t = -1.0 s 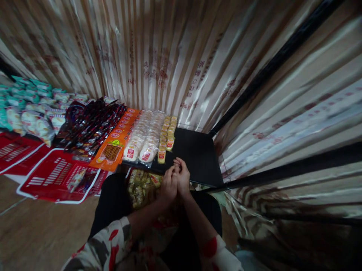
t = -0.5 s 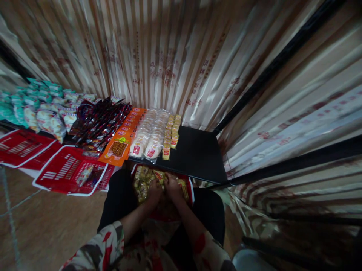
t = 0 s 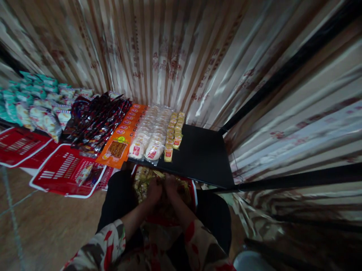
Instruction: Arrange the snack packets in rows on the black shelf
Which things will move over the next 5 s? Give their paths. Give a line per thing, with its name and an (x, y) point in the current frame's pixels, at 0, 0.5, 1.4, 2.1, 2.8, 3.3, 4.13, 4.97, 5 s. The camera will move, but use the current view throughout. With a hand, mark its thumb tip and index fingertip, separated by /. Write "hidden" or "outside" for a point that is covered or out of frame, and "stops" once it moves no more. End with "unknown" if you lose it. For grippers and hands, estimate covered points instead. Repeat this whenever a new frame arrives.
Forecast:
small yellow snack packet with red label: hidden (168, 184) (185, 160) (177, 146) stops
small yellow snack packet with red label: hidden hidden hidden hidden hidden (144, 175) (165, 188) (170, 201) (170, 201)
left hand: (159, 184)/(161, 179) (163, 188)/(167, 180) (177, 174)/(177, 162) (181, 164)/(179, 154) (168, 180)/(174, 173) (144, 179)/(143, 171) (158, 195)/(159, 184) unknown

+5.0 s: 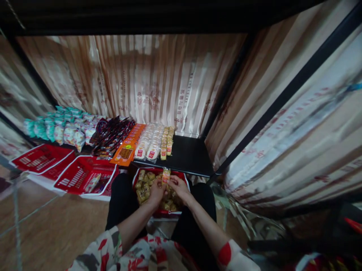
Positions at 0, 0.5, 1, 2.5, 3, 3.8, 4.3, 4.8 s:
small yellow snack packet with red label: (166, 177) (175, 162) (170, 156) (170, 153) (170, 154) (171, 152) (171, 153) (169, 156)
right hand: (167, 180)/(167, 178) (175, 164)/(174, 161) (172, 155)/(172, 153) unknown

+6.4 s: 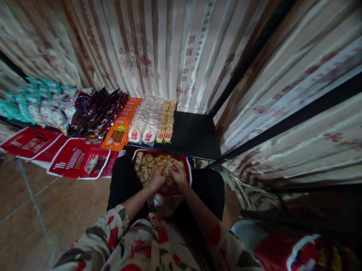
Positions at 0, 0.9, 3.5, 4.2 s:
small yellow snack packet with red label: (167, 170) (183, 150) (177, 107) (177, 107)
left hand: (164, 173)/(168, 163) (180, 156)/(180, 148) (186, 161)/(183, 150) (150, 161)/(149, 157)
right hand: (169, 168)/(170, 162) (184, 150)/(183, 146) (180, 153)/(177, 148) (152, 159)/(147, 154)

